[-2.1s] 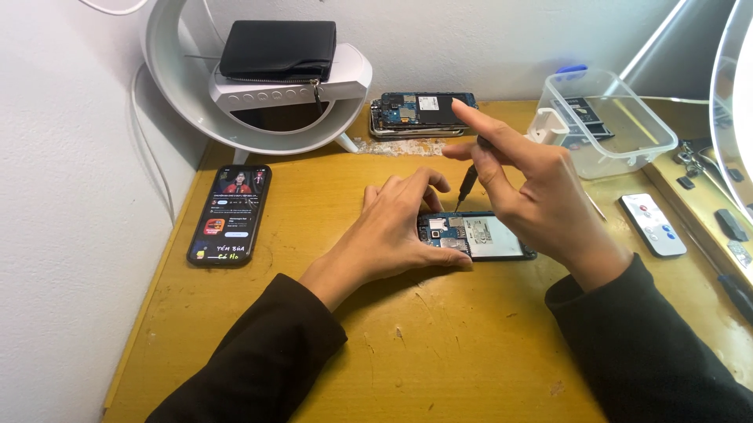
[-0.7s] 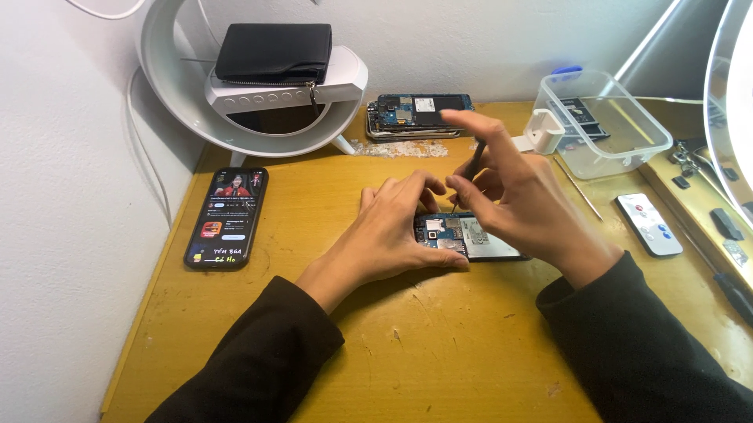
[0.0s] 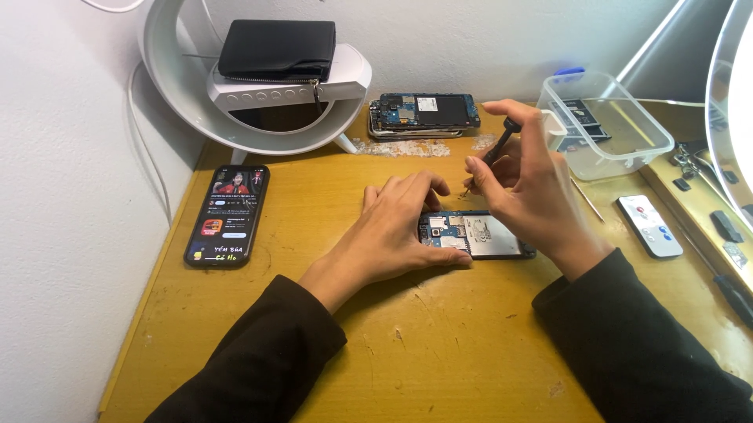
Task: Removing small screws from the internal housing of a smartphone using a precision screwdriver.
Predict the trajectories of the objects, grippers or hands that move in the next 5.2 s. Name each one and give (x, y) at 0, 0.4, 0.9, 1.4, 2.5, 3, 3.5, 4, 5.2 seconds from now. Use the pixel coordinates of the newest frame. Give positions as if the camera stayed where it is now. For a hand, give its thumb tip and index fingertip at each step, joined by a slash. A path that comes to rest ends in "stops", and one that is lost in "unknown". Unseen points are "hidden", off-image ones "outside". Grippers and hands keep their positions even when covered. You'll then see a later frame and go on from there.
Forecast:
black precision screwdriver: (489, 159) (488, 158) (485, 160) (481, 162) (472, 169) (467, 171) (454, 179) stops
left hand: (469, 265)/(446, 201) (467, 264)/(446, 200) (446, 218)/(440, 204) (446, 216)/(438, 213) (444, 215)/(439, 210) (441, 259)/(429, 206) (434, 260)/(422, 212) (434, 261)/(420, 212) (407, 217)/(400, 214)
right hand: (466, 169)/(487, 113) (464, 170)/(484, 115) (456, 167)/(487, 113) (453, 171)/(481, 118) (445, 186)/(465, 128) (441, 183)/(469, 122) (427, 194)/(448, 142) (419, 201)/(442, 147) (436, 177)/(452, 135)

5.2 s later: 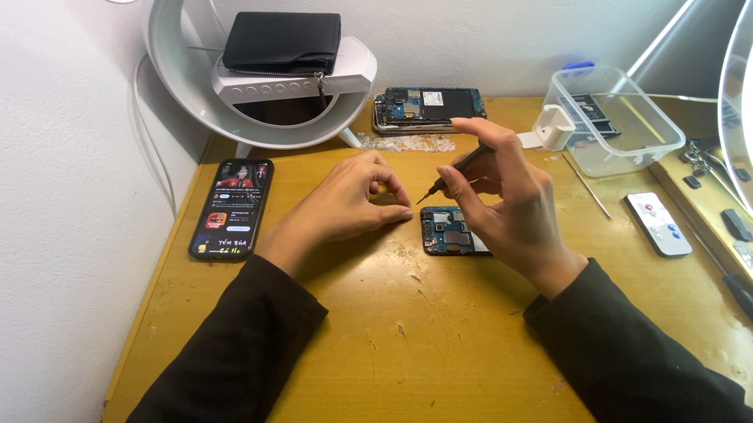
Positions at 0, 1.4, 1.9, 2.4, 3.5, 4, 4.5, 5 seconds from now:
left hand: (412, 212)/(405, 209) (406, 195)/(397, 197) (406, 196)/(399, 197) (417, 212)/(410, 204) (408, 208)/(410, 202) (409, 207)/(410, 204) (422, 211)/(419, 206) (423, 206)/(419, 204)
right hand: (441, 171)/(458, 128) (433, 183)/(444, 140) (435, 181)/(448, 137) (443, 171)/(463, 127) (447, 171)/(458, 132) (447, 169)/(456, 132) (448, 168)/(461, 129) (450, 165)/(468, 126)

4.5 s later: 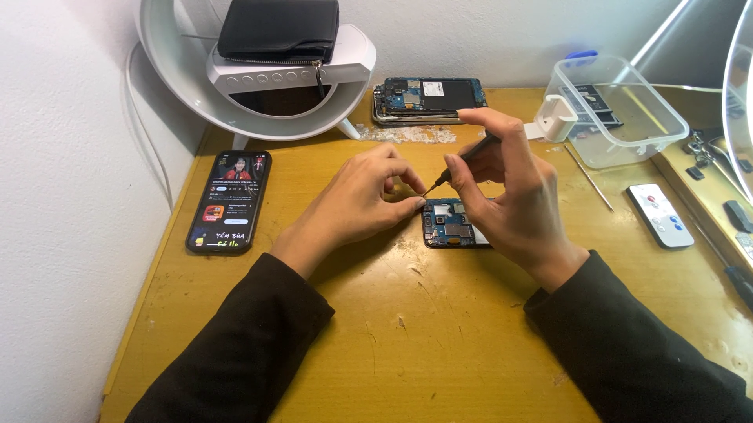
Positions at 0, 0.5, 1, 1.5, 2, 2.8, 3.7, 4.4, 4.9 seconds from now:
black precision screwdriver: (461, 162) (464, 157) (466, 158) (476, 152) (473, 148) (465, 156) (457, 162) (444, 166) (442, 166)
left hand: (423, 203)/(419, 198) (423, 198)/(419, 196) (422, 197)/(420, 195) (429, 193)/(425, 191) (435, 196)/(431, 194) (414, 198)/(434, 190) (434, 244)/(429, 197) stops
right hand: (450, 159)/(463, 118) (452, 155)/(470, 116) (452, 154)/(473, 116) (465, 146)/(490, 106) (446, 158)/(492, 95) (444, 163)/(481, 101) (435, 174)/(465, 113) (443, 153)/(442, 114) (446, 145)/(436, 113)

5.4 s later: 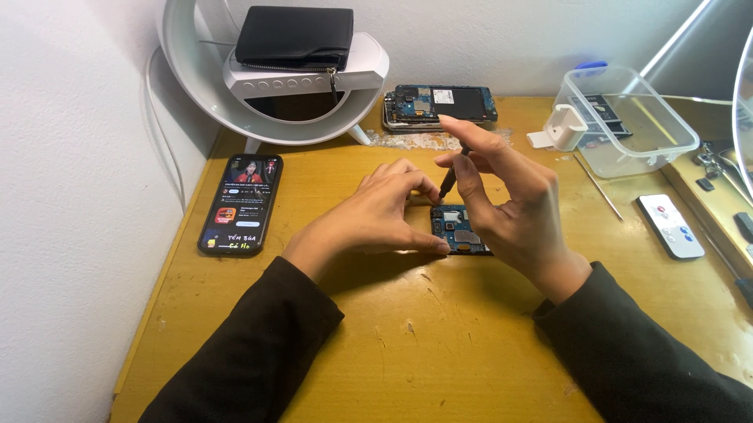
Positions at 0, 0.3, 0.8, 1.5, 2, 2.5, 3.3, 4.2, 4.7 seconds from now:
right hand: (455, 159)/(446, 125) (454, 162)/(443, 126) (448, 167)/(447, 131) (450, 166)/(440, 138) (443, 170)/(442, 138) (453, 161)/(442, 130) (448, 165)/(438, 121) (442, 173)/(454, 128) (438, 180)/(446, 138)

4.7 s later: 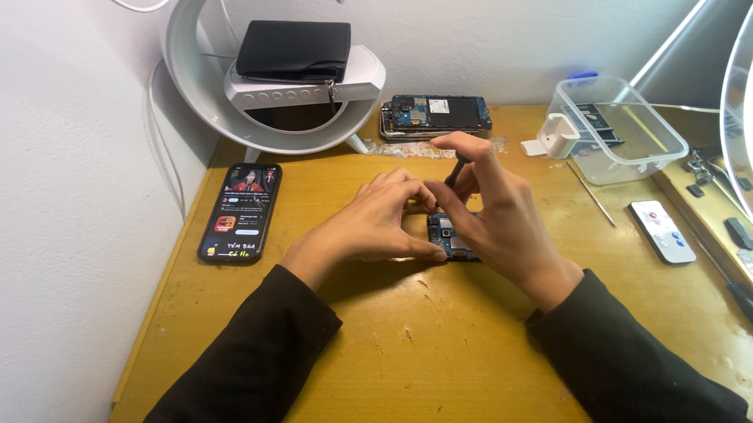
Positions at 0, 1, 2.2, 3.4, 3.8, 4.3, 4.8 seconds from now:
black precision screwdriver: (451, 181) (515, 155) (496, 164) (488, 169) (486, 170) (484, 170) (481, 176)
left hand: (442, 260)/(430, 210) (442, 258)/(437, 213) (448, 227)/(444, 208) (442, 221)/(440, 216) (442, 220)/(441, 215) (441, 220)/(442, 215) (430, 207)/(424, 206)
right hand: (433, 188)/(440, 148) (490, 156)/(524, 108) (471, 166)/(509, 120) (461, 172)/(498, 125) (458, 173)/(494, 126) (457, 176)/(493, 126) (451, 186)/(482, 134)

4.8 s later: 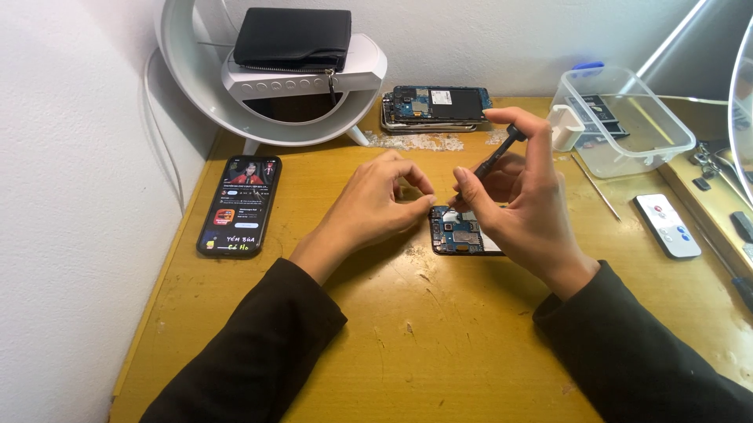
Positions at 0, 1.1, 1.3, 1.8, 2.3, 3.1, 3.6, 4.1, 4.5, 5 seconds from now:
black precision screwdriver: (485, 168) (485, 175) (481, 178) (478, 181) (477, 185) stops
right hand: (454, 178)/(487, 124) (457, 186)/(479, 129) (448, 190)/(476, 130) (477, 165)/(471, 130) (473, 161)/(467, 127) (465, 167)/(457, 137) (464, 165)/(457, 142) (472, 166)/(456, 143) (472, 168)/(456, 143) (470, 174)/(455, 147)

